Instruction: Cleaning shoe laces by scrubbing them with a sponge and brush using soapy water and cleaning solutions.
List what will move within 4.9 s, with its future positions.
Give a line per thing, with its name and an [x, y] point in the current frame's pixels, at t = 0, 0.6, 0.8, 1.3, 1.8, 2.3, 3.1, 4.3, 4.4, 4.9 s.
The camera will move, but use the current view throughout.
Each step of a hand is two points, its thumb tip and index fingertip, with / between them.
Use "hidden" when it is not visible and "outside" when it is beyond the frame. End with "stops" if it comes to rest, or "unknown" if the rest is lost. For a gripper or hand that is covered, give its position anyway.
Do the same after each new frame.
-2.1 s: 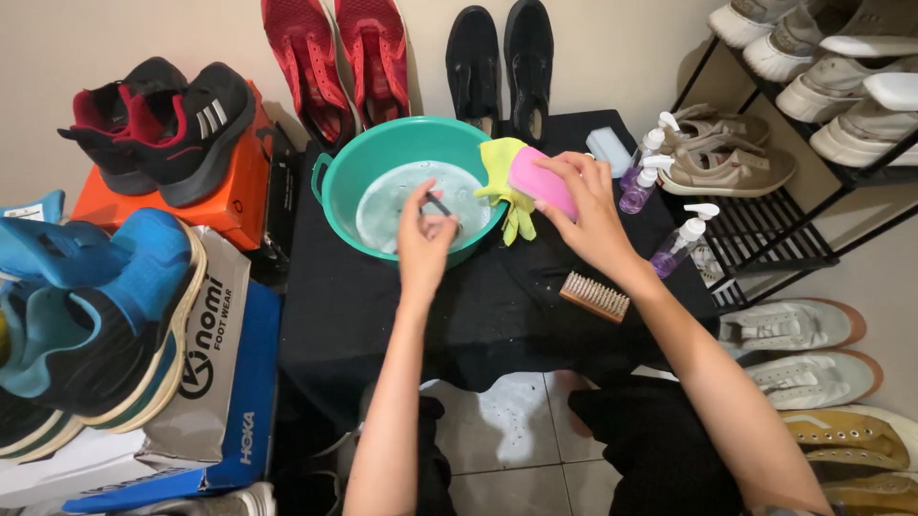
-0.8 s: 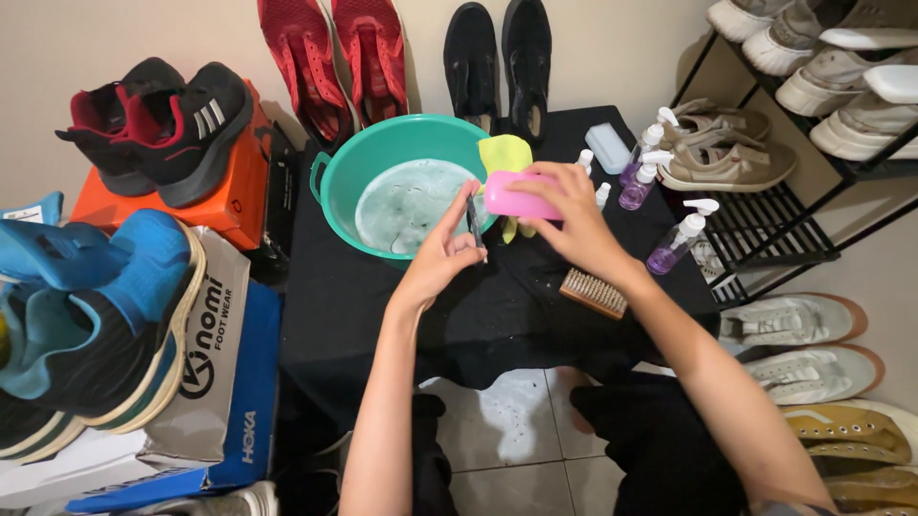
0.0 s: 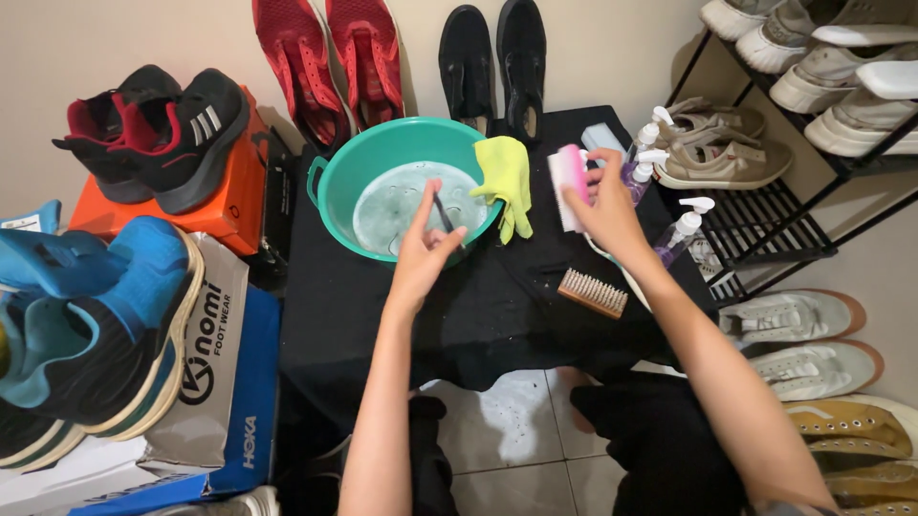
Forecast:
pink scrub brush: [569, 186] [560, 238] [553, 244] [577, 243] [577, 243] [577, 243] [577, 243] [577, 243] [577, 243] [552, 239]
black shoelace: [443, 214] [444, 217] [433, 215] [437, 222] [452, 213] [486, 220] [488, 225] [447, 213] [445, 213] [431, 216]
purple spray bottle: [678, 236] [678, 236] [678, 236] [678, 236] [676, 233] [537, 223] [518, 223] [665, 227] [664, 228] [657, 227]
left hand: [463, 226]/[426, 173] [459, 229]/[447, 186] [441, 221]/[428, 186] [443, 222]/[430, 205] [462, 227]/[449, 188] [502, 244]/[480, 190] [508, 251]/[476, 183] [465, 229]/[417, 185] [459, 231]/[414, 187] [449, 235]/[405, 191]
right hand: [564, 192]/[591, 160] [554, 230]/[555, 220] [553, 233]/[549, 226] [643, 164]/[692, 139] [658, 212]/[671, 212] [522, 224]/[515, 192] [514, 221]/[501, 199] [641, 207]/[672, 187] [644, 202]/[713, 173] [554, 247]/[554, 203]

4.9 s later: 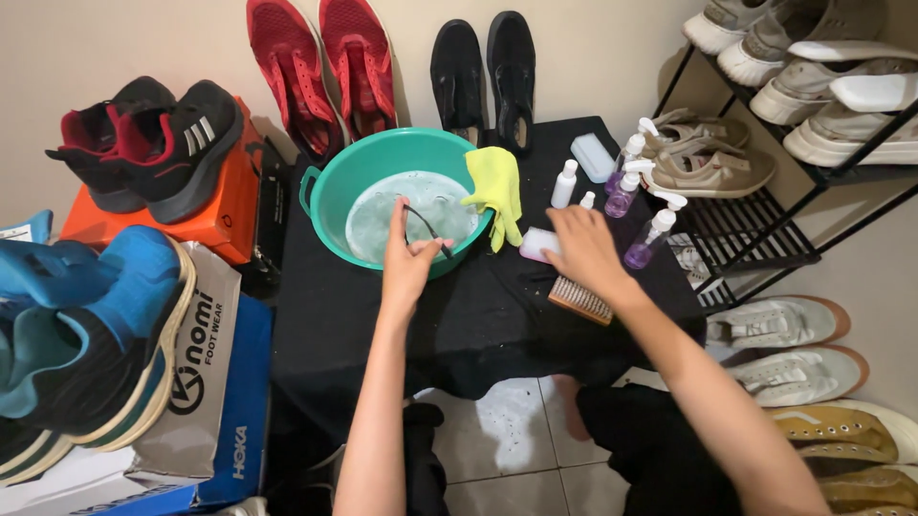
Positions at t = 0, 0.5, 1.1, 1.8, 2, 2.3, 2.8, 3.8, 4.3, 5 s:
pink scrub brush: [542, 245] [532, 199] [412, 176] [401, 206] [398, 194] [421, 185] [427, 181] [417, 211] [417, 210] [416, 185]
black shoelace: [425, 224] [389, 226] [376, 233] [381, 236] [399, 234] [411, 229] [416, 231] [417, 246] [418, 246] [411, 227]
left hand: [442, 243]/[399, 199] [406, 249]/[357, 202] [394, 261]/[349, 211] [406, 256]/[359, 208] [419, 254]/[375, 203] [426, 257]/[392, 202] [428, 258]/[402, 200] [427, 253]/[394, 197] stops
right hand: [546, 254]/[546, 211] [517, 205]/[557, 177] [428, 168]/[444, 158] [425, 221]/[428, 190] [426, 215]/[432, 176] [444, 206]/[445, 168] [454, 201]/[440, 166] [449, 226]/[427, 204] [451, 228]/[432, 200] [447, 208]/[437, 177]

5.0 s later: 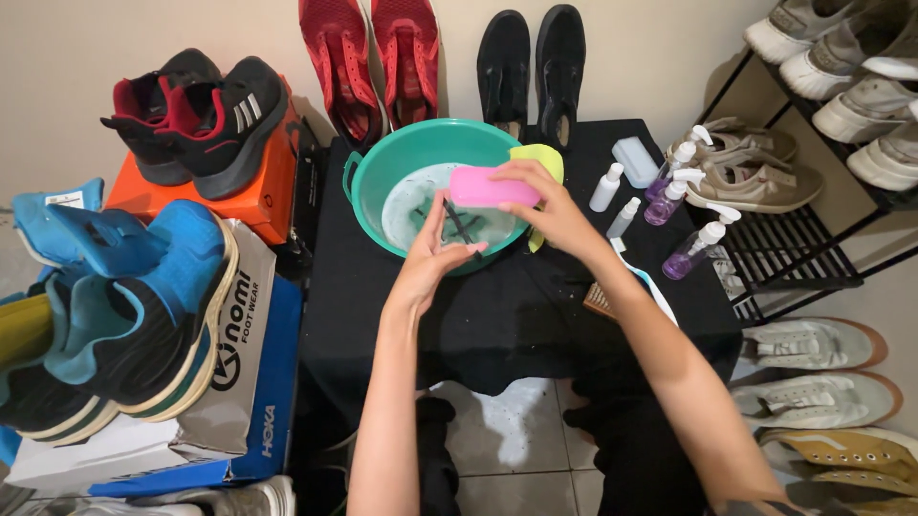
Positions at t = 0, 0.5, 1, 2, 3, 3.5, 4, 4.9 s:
pink scrub brush: [493, 186] [500, 186] [498, 196] [534, 171] [534, 176] [521, 209] stops
black shoelace: [459, 224] [461, 223] [461, 223] [452, 204] [473, 217] [487, 233] [487, 241] [488, 242]
left hand: [474, 251]/[440, 191] [476, 252]/[442, 192] [475, 250]/[443, 192] [467, 220]/[433, 177] [492, 235]/[460, 187] [504, 251]/[473, 193] stops
right hand: [499, 208]/[492, 175] [507, 208]/[498, 174] [508, 215]/[499, 180] [556, 171]/[544, 164] [537, 202]/[550, 151] [528, 233]/[514, 197] [527, 238]/[512, 205] [526, 236]/[512, 206]

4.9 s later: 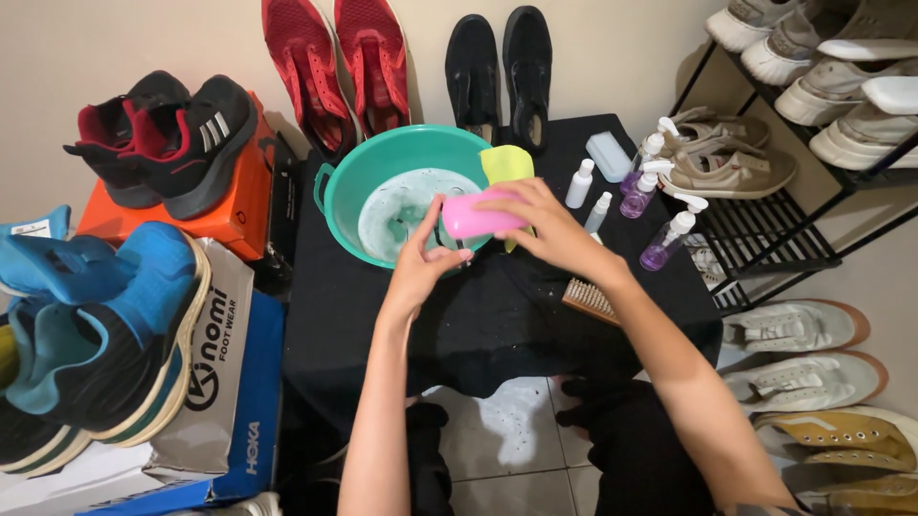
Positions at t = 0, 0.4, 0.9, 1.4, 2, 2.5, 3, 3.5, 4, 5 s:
pink scrub brush: [483, 214] [495, 201] [492, 211] [495, 226] [521, 180] [518, 189] [500, 209] [499, 222] [502, 214] [514, 194]
black shoelace: [459, 245] [458, 230] [461, 241] [446, 221] [431, 211] [447, 235] [461, 235] [464, 249] [462, 238] [409, 222]
left hand: [469, 253]/[437, 196] [477, 259]/[444, 196] [473, 258]/[441, 197] [475, 259]/[440, 194] [457, 233]/[400, 184] [456, 236]/[447, 209] [477, 254]/[448, 200] [480, 257]/[452, 203] [481, 257]/[450, 200] [441, 216]/[387, 176]
right hand: [495, 237]/[478, 208] [503, 227]/[488, 196] [501, 237]/[485, 205] [504, 248]/[484, 219] [523, 204]/[518, 168] [519, 214]/[514, 176] [507, 236]/[494, 199] [508, 244]/[493, 211] [510, 239]/[497, 206] [519, 219]/[508, 190]

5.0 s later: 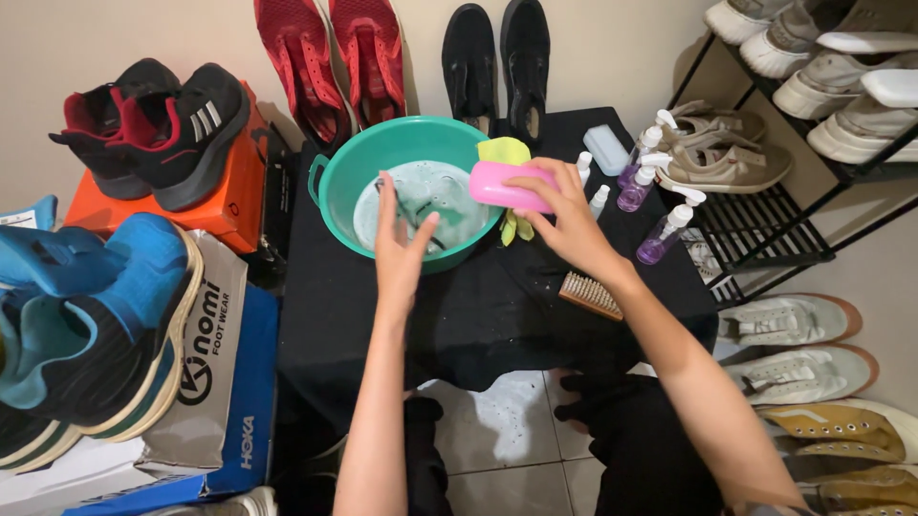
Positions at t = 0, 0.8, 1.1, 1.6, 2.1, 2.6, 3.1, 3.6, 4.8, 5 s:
pink scrub brush: [512, 186] [511, 188] [501, 216] [509, 196] [503, 199] [501, 218] [515, 195] [523, 187] [511, 197] [500, 214]
black shoelace: [406, 215] [444, 222] [455, 221] [466, 227] [466, 232] [469, 248] [428, 207] [459, 226] [464, 219] [471, 244]
left hand: [438, 209]/[384, 168] [456, 240]/[441, 198] [475, 251]/[444, 190] [483, 259]/[453, 191] [485, 264]/[454, 191] [482, 260]/[448, 185] [450, 214]/[411, 175] [467, 237]/[465, 206] [478, 253]/[457, 193] [480, 253]/[457, 196]
right hand: [517, 213]/[506, 183] [514, 213]/[506, 183] [507, 239]/[494, 206] [515, 226]/[504, 192] [512, 225]/[499, 197] [512, 242]/[496, 214] [521, 218]/[505, 192] [527, 213]/[517, 180] [518, 224]/[503, 197] [510, 239]/[492, 213]

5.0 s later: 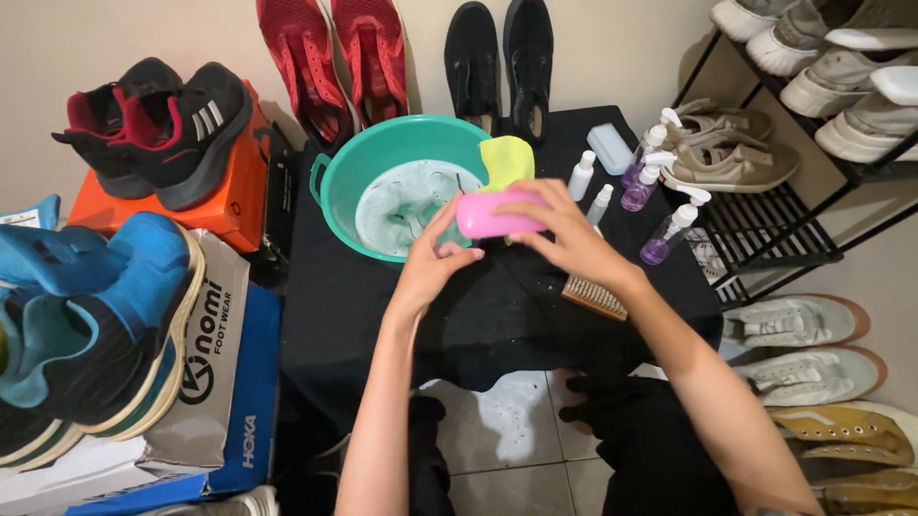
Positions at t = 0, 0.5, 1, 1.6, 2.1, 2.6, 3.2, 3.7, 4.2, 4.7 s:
pink scrub brush: [502, 214] [506, 212] [575, 178] [559, 243] [557, 241] [568, 245] stops
black shoelace: [473, 244] [479, 242] [439, 208] [439, 208] [437, 199] [469, 216] [428, 217] [419, 213] [436, 184] [409, 229]
left hand: [482, 253]/[459, 195] [491, 253]/[465, 195] [452, 235]/[417, 180] [444, 223]/[423, 182] [447, 216]/[443, 197] [461, 219]/[469, 201] [404, 224]/[398, 205] [408, 232]/[398, 205] [421, 229]/[421, 221] [416, 233]/[410, 220]
right hand: [512, 239]/[494, 213] [513, 239]/[496, 209] [580, 187]/[596, 156] [567, 258]/[560, 226] [560, 259]/[555, 226] [483, 221]/[485, 183] [439, 210]/[440, 204] [418, 205]/[409, 199] [472, 139]/[466, 126] [425, 241]/[411, 221]

